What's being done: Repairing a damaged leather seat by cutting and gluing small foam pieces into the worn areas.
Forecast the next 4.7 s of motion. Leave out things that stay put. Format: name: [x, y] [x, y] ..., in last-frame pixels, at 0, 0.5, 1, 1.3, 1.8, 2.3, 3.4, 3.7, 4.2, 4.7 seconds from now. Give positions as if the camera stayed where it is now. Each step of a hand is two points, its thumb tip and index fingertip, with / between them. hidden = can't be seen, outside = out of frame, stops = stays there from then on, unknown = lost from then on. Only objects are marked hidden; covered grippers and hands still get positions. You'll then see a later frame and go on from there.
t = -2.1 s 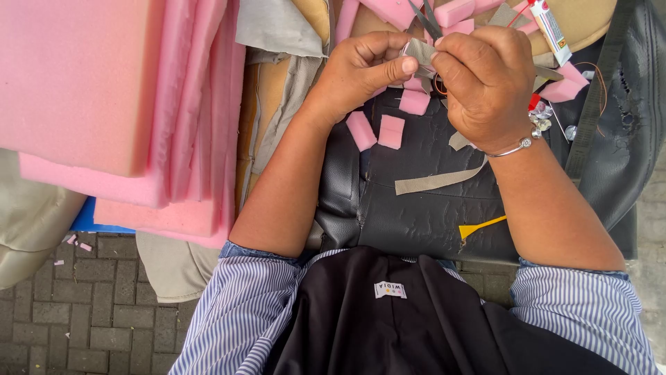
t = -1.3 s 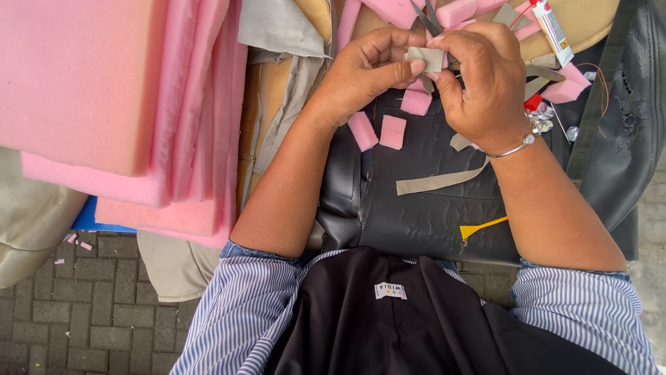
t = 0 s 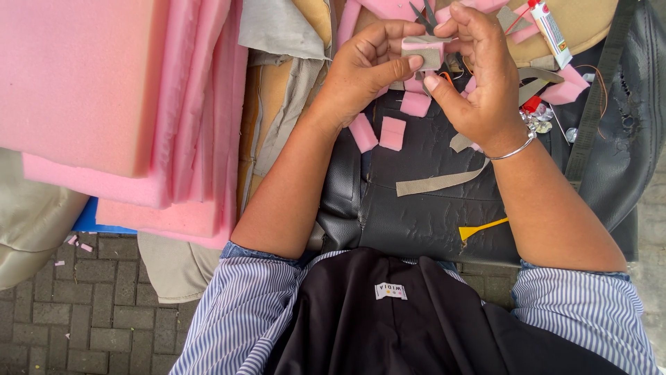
small pink foam block covered with gray fabric: [423, 56] [424, 46] [424, 48] [428, 57] [398, 20] [378, 8] [385, 17] [383, 17] [389, 23] [394, 28]
scissors with black and orange handles: [432, 29] [432, 29] [432, 29] [432, 29] [443, 40] [441, 37] [414, 42] [413, 42] [416, 46] [418, 47]
small gray fabric patch: [429, 40] [431, 40] [426, 44] [438, 55] [401, 27] [379, 9] [388, 17] [386, 17] [392, 22] [397, 27]
left hand: [420, 64]/[422, 28] [422, 62]/[421, 22] [422, 63]/[420, 24] [412, 75]/[428, 32] [402, 35]/outside [375, 17]/outside [392, 29]/[395, 4] [390, 27]/[391, 5] [395, 31]/[400, 10] [402, 37]/[404, 15]
right hand: [430, 74]/[455, 12] [454, 49]/[463, 11] [440, 62]/[437, 30] [436, 63]/[458, 8] [461, 84]/[459, 68] [450, 78]/[458, 41] [424, 91]/[425, 49] [425, 84]/[424, 49] [428, 88]/[426, 55] [423, 89]/[428, 63]

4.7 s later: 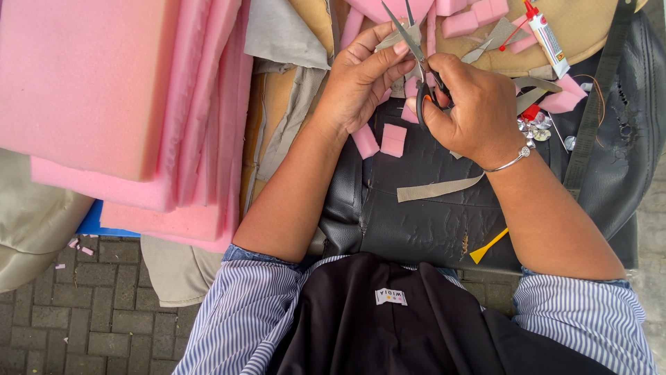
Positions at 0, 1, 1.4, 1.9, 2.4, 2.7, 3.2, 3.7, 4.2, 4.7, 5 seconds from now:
small pink foam block covered with gray fabric: [396, 39] [403, 40] [408, 35] [399, 35] [410, 43] [410, 53] [410, 62] [405, 64] [411, 73] [413, 76] [413, 80]
scissors with black and orange handles: [419, 56] [472, 19] [435, 68] [448, 62] stops
left hand: [404, 47]/[406, 26] [415, 54]/[401, 25] [417, 60]/[406, 11] [397, 42]/outside [409, 55]/[402, 14] [413, 68]/[407, 34] [419, 74]/[413, 46] [403, 78]/[389, 44] [414, 89]/[408, 50] [414, 88]/[414, 49] [415, 86]/[416, 63]
right hand: [424, 97]/[429, 72] [458, 64]/[479, 27] [436, 110]/[443, 55] [438, 41]/[440, 17] [441, 29]/[432, 11] [434, 47]/[426, 29] [434, 58]/[415, 43] [431, 73]/[437, 51] [437, 68]/[438, 72] [449, 69]/[436, 68] [452, 71]/[436, 69]

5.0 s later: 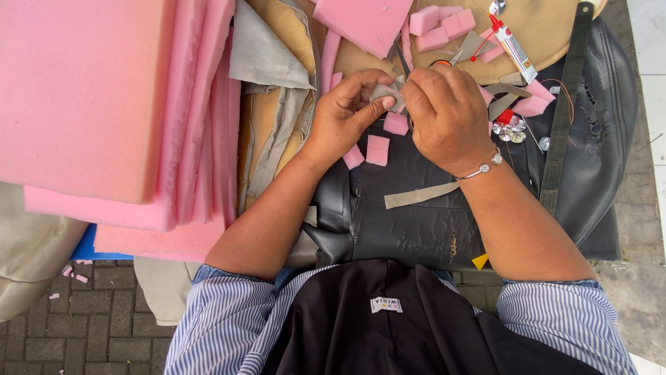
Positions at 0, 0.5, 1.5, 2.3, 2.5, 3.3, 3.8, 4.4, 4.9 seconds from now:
left hand: [391, 102]/[390, 81] [390, 103]/[387, 88] [389, 107]/[380, 86] [387, 105]/[383, 80] [391, 109]/[376, 67] [393, 111]/[376, 67] [380, 96]/[373, 71] [387, 103]/[382, 68] [385, 102]/[390, 76]
right hand: [422, 87]/[408, 86] [404, 89]/[405, 89] [389, 104]/[392, 83] [394, 108]/[401, 64] [395, 104]/[405, 56] [395, 104]/[408, 55] [394, 102]/[413, 55] [408, 89]/[405, 84] [412, 86]/[403, 88]

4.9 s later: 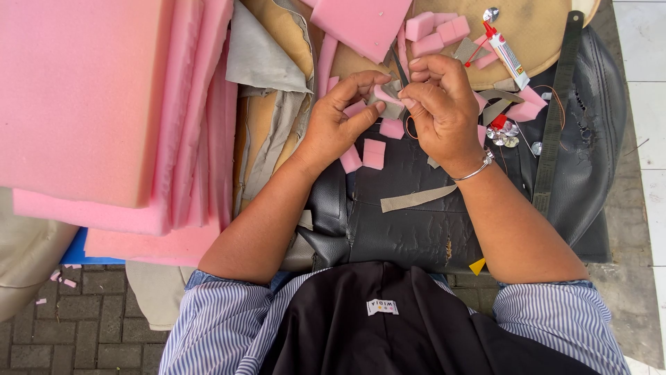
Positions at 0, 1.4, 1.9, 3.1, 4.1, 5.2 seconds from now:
small pink foam block covered with gray fabric: [387, 99] [390, 106] [393, 111] [390, 107] [376, 93] [379, 92]
white glue tube with red nozzle: [508, 57] [508, 57] [508, 57] [503, 52] [437, 68] [431, 81]
small gray fabric patch: [391, 90] [400, 85] [405, 87] [401, 74] [379, 59] [380, 58]
left hand: [383, 106]/[387, 79] [385, 117]/[381, 82] [387, 121]/[394, 94] [384, 115]/[391, 80] [373, 101]/[372, 67] [372, 98]/[372, 64]
right hand: [409, 90]/[400, 92] [416, 86]/[413, 83] [418, 84]/[416, 84] [511, 72]/[519, 60] [430, 86]/[444, 65] [431, 84]/[430, 73]

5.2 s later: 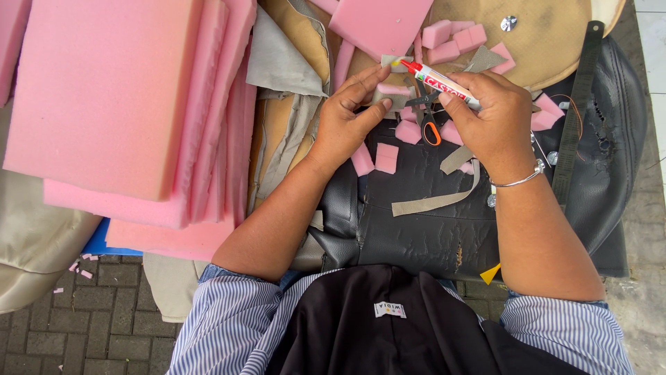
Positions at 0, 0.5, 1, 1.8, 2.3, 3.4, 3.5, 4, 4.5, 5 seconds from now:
small pink foam block covered with gray fabric: [393, 96] [389, 93] [386, 89] [379, 86] [389, 94] [412, 123] [410, 122] [408, 121] [414, 106] [417, 106]
white glue tube with red nozzle: [445, 86] [457, 68] [444, 76] [543, 40] [519, 55] [523, 75] stops
small gray fabric patch: [395, 64] [394, 60] [388, 58] [393, 54] [402, 62] [413, 100] [417, 105] [415, 107] [418, 100] [420, 93]
left hand: [387, 102]/[387, 69] [384, 100]/[385, 67] [377, 91]/[383, 65] [369, 88]/[377, 61] [380, 96]/[387, 69] [403, 125]/[404, 68] [400, 124]/[402, 65] [399, 120]/[406, 99] [401, 113]/[406, 106] [413, 124]/[405, 88]
right hand: [445, 90]/[445, 79] [462, 75]/[457, 71] [448, 84]/[450, 64] [541, 43]/[544, 34] [539, 76]/[531, 49] [439, 99]/[456, 78] [441, 101]/[453, 84] [439, 105]/[442, 91] [438, 90]/[421, 76] [421, 106]/[419, 80]

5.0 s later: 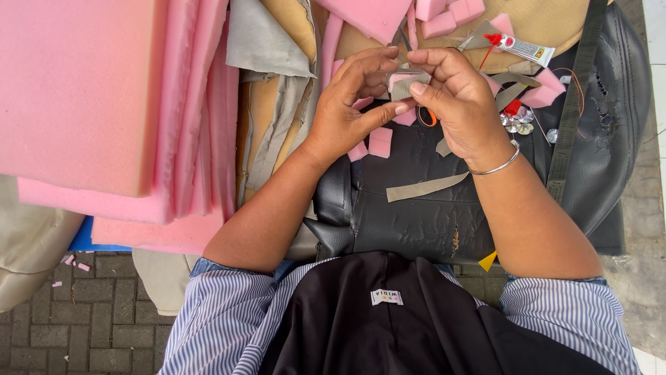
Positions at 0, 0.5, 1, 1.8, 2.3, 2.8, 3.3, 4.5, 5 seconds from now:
small pink foam block covered with gray fabric: [409, 86] [403, 84] [404, 88] [406, 85] [402, 83] [396, 79] [384, 81] [371, 71] [371, 71]
white glue tube with red nozzle: [523, 49] [523, 49] [523, 49] [523, 49] [523, 49] [523, 49] [515, 45] [424, 76] [423, 77]
small gray fabric patch: [412, 72] [409, 73] [409, 81] [405, 78] [404, 79] [400, 74] [391, 75] [386, 67] [385, 66]
left hand: [405, 107]/[395, 68] [395, 95]/[390, 73] [394, 95]/[394, 84] [399, 102]/[397, 69] [397, 104]/[391, 60] [392, 89]/[390, 48] [385, 88]/[375, 66] [381, 79]/[372, 60] [381, 80]/[372, 59]
right hand: [414, 86]/[411, 57] [409, 87]/[408, 63] [404, 94]/[404, 74] [409, 85]/[407, 76] [405, 86]/[406, 77] [404, 87]/[399, 66] [524, 51]/[532, 17] [430, 85]/[429, 64] [430, 86]/[431, 67]

